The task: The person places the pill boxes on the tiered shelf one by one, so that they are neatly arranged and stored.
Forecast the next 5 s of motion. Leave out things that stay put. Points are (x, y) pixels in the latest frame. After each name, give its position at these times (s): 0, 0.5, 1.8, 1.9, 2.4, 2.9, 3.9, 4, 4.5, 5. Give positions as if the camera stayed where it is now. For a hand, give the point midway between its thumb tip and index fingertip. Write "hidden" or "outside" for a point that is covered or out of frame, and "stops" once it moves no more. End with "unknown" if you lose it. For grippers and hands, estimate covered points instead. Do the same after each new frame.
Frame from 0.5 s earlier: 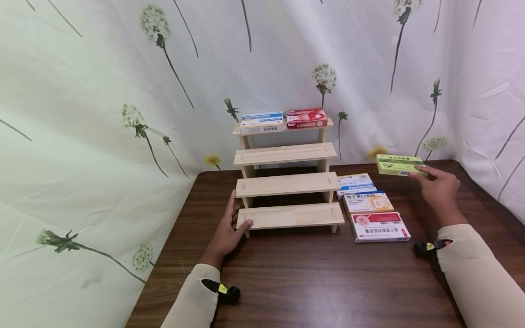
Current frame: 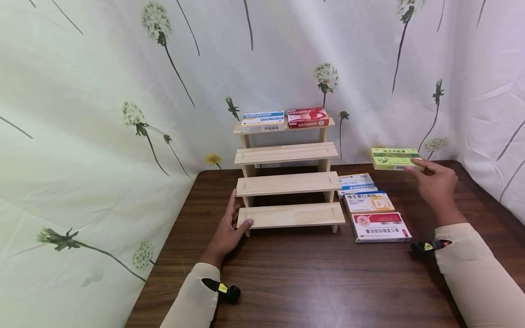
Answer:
green pill box: (396, 159) (389, 151) (342, 145) (337, 145) (317, 145) (300, 147) (270, 149) (268, 150) (262, 151) (259, 151)
right hand: (399, 162) (392, 154) (344, 147) (340, 148) (321, 148) (301, 150) (269, 152) (267, 153) (259, 153) (256, 153)

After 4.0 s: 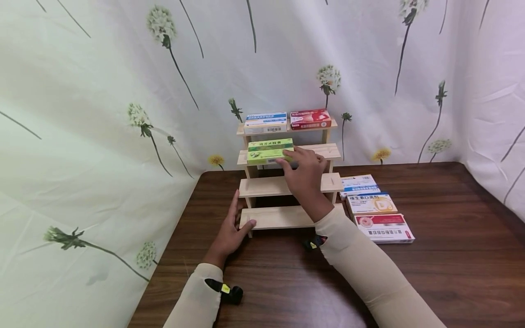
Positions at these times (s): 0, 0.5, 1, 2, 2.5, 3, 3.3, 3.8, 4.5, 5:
right hand: (269, 154) (262, 154) (259, 154) (260, 158) (272, 158) (288, 157) (296, 159) (312, 166) (343, 179) (360, 187)

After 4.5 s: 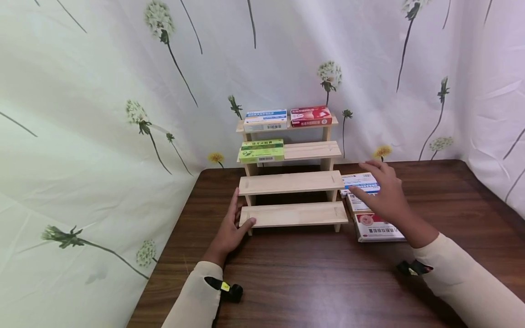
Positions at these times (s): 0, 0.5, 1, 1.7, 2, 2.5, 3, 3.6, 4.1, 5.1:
white pill box with red stripe: (379, 228) (379, 228) (379, 228) (379, 228) (379, 228) (388, 225) (388, 225) (390, 225) (391, 226) (399, 230)
right hand: (343, 177) (361, 185) (371, 196) (383, 214) (384, 220) (385, 225) (386, 228) (387, 229) (389, 229) (398, 229)

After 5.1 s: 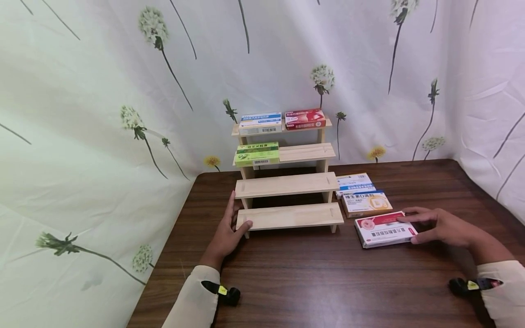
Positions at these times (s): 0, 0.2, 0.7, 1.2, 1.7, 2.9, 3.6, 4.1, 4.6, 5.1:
white pill box with red stripe: (386, 229) (386, 228) (387, 226) (387, 220) (385, 206) (359, 168) (339, 150) (326, 148) (318, 147) (313, 147)
right hand: (392, 229) (393, 229) (395, 226) (396, 220) (395, 208) (366, 168) (346, 150) (334, 147) (325, 146) (319, 147)

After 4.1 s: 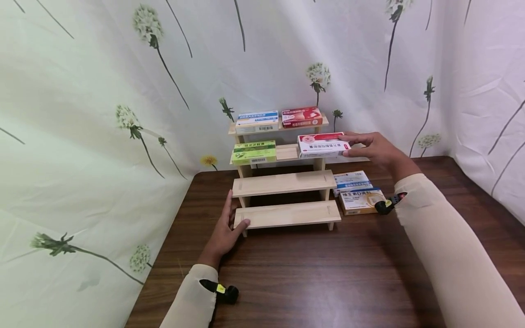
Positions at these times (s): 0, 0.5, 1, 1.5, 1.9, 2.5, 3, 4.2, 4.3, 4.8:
white pill box with red stripe: (323, 146) (315, 146) (310, 146) (307, 146) stops
right hand: (331, 145) (321, 145) (316, 146) (313, 146) (312, 146) (313, 144) (321, 145) (343, 163) (345, 165) (352, 172)

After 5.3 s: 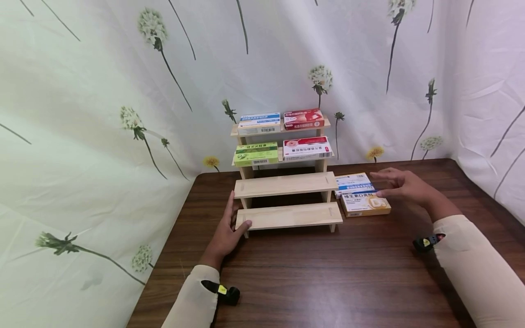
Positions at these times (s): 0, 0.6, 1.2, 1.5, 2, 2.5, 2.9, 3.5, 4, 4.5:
right hand: (362, 184) (370, 192) (370, 197) (368, 199) stops

